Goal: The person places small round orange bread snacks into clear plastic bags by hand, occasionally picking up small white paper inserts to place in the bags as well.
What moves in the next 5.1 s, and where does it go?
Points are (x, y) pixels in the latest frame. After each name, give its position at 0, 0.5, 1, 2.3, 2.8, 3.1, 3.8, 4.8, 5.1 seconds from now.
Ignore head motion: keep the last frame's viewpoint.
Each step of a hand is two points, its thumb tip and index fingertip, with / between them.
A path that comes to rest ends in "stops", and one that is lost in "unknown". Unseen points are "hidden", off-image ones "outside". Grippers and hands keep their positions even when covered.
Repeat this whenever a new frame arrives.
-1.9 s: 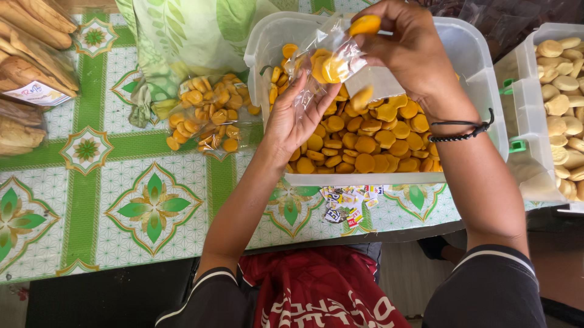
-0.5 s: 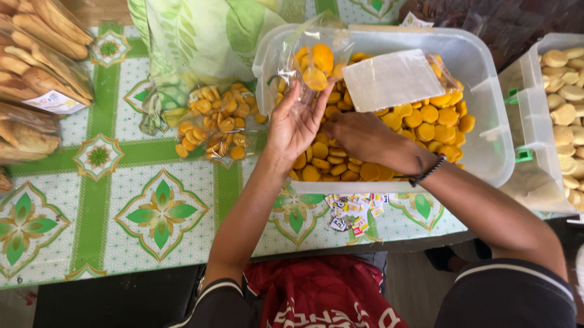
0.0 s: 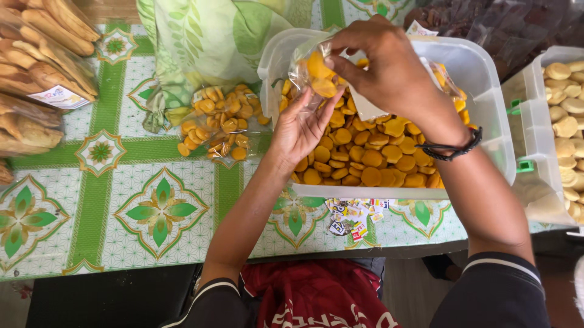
clear plastic snack bag: (318, 69) (321, 58) (304, 79) (306, 74) (310, 76) (310, 75) (311, 80) (314, 78) (307, 82)
handful of orange snacks: hidden hidden hidden hidden (364, 88) (358, 112) hidden hidden (334, 34)
left hand: (304, 90)/(324, 79) (311, 93)/(322, 85) (276, 87)/(276, 65) (274, 87)/(279, 66) (277, 87)/(283, 67) (278, 86)/(283, 66) (281, 85)/(287, 66) (290, 85)/(304, 68) (286, 85)/(299, 70)
right hand: (330, 59)/(329, 44) (341, 31)/(344, 33) (391, 10)/(392, 6) (329, 124)/(313, 117) (374, 75)/(354, 73) (347, 101)/(341, 102) (342, 144)/(339, 140) unknown

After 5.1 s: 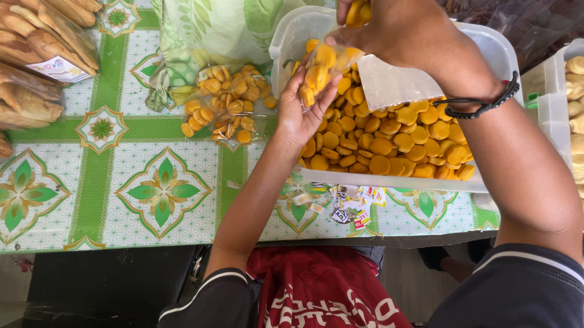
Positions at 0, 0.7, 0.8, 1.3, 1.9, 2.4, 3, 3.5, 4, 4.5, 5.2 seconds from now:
clear plastic snack bag: (323, 66) (321, 63) (321, 71) (442, 210) (385, 214) (344, 102) (337, 115) (298, 97) (231, 90) (186, 86) (186, 86)
small white paper insert: (233, 185) (233, 185) (233, 185) (223, 179) (213, 173) (250, 136) (352, 92) (310, 61) hidden hidden hidden
pile of paper inserts: (355, 203) (355, 203) (355, 203) (355, 203) (355, 203) (355, 203) (355, 203) (355, 203) (355, 203) (355, 203) (324, 210)
left hand: (300, 68)/(314, 53) (304, 73)/(325, 67) (305, 68)/(329, 65) (205, 174)/(202, 158) (215, 170)/(213, 163) (253, 133)/(250, 128) (351, 86)/(350, 79) (295, 71)/(292, 63) (182, 63)/(184, 64) (270, 206)/(274, 177) (290, 205)/(293, 185)

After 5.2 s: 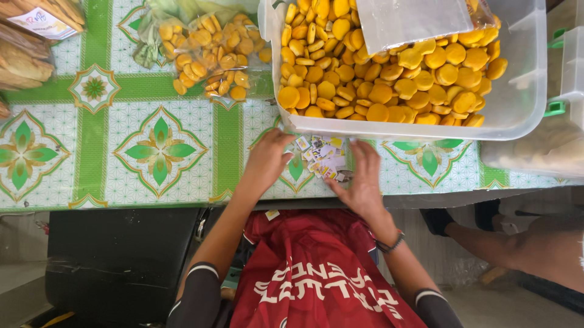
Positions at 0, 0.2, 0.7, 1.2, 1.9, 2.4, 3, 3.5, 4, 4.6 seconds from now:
clear plastic snack bag: hidden hidden hidden outside outside outside (409, 22) outside outside outside
pile of paper inserts: (322, 158) (322, 160) (334, 158) (337, 151) stops
left hand: (290, 158)/(293, 138) (291, 160)/(295, 142) (326, 162)/(320, 157) (364, 0)/outside outside outside outside outside outside outside
right hand: (325, 180)/(353, 143) (327, 187)/(358, 144) (318, 178)/(338, 149) (413, 2)/outside (388, 5)/outside outside outside outside/(381, 15) outside outside

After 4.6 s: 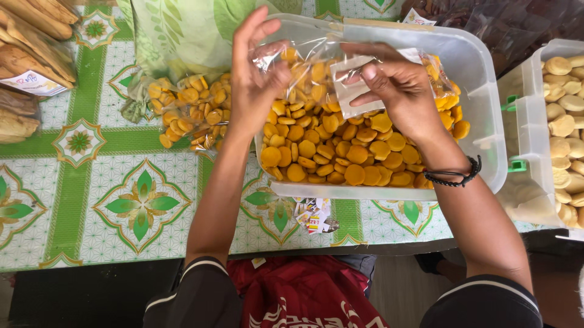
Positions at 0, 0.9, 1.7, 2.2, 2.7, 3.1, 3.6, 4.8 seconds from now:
clear plastic snack bag: (310, 68) (308, 89) (269, 76) (259, 95) (257, 97) (261, 104) (262, 106) (256, 109)
left hand: (288, 56)/(285, 46) (282, 62)/(279, 51) (232, 87)/(231, 87) (228, 103)/(226, 104) (221, 107)/(219, 107) (228, 113)/(224, 112) (234, 116)/(230, 116) (229, 118)/(224, 117)
right hand: (367, 68)/(350, 78) (364, 68)/(343, 78) (313, 140)/(304, 101) (289, 179)/(277, 141) (312, 147)/(301, 124) (326, 141)/(314, 118) (311, 140)/(305, 125) (302, 134)/(293, 119)

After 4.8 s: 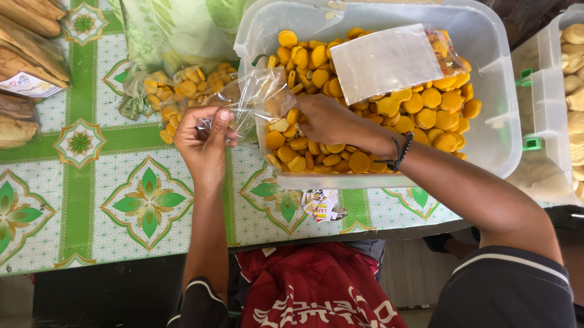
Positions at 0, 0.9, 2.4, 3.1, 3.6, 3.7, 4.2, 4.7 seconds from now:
clear plastic snack bag: (252, 102) (251, 103) (241, 109) (243, 112) (283, 109) (286, 107) (290, 89) (288, 90)
handful of orange snacks: hidden hidden (322, 86) (309, 107) (305, 99) (304, 103) (298, 83) (291, 85)
left hand: (224, 112)/(219, 112) (224, 115)/(219, 114) (215, 121)/(212, 122) (217, 123)/(214, 124) (260, 120)/(256, 115) (272, 120)/(261, 101) (273, 100)/(278, 70) (276, 99)/(280, 79)
right hand: (302, 125)/(293, 110) (312, 104)/(302, 108) (321, 100)/(311, 84) (314, 117)/(303, 99) (321, 110)/(306, 85) (324, 112)/(304, 84) (300, 92)/(293, 53) (268, 68)/(287, 64)

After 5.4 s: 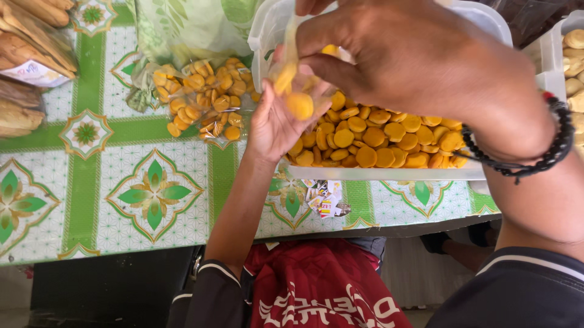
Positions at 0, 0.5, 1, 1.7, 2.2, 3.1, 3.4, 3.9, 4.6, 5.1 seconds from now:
clear plastic snack bag: (294, 82) (293, 84) (295, 84) (301, 87) (308, 85) (319, 83) (323, 82) (302, 60) (306, 59) (306, 66)
handful of orange snacks: (294, 93) (284, 108) (282, 110) (284, 112) (290, 111) (301, 106) (310, 106) hidden hidden hidden
handful of orange snacks: hidden hidden hidden (354, 129) (402, 30) (380, 57) (367, 43) hidden hidden hidden
left hand: (263, 82)/(292, 62) (258, 86)/(288, 77) (261, 87)/(292, 82) (264, 87)/(286, 78) (259, 84)/(290, 76) (269, 84)/(293, 64) (279, 75)/(312, 63) (264, 80)/(308, 65) (267, 74)/(302, 61) (268, 79)/(299, 70)
right hand: (309, 65)/(308, 57) (347, 141)/(350, 114) (345, 141)/(334, 132) (355, 144)/(339, 132) (398, 49)/(396, 22) (376, 68)/(373, 35) (361, 65)/(360, 28) (330, 56)/(329, 35) (344, 218)/(341, 206) (334, 208)/(327, 195)

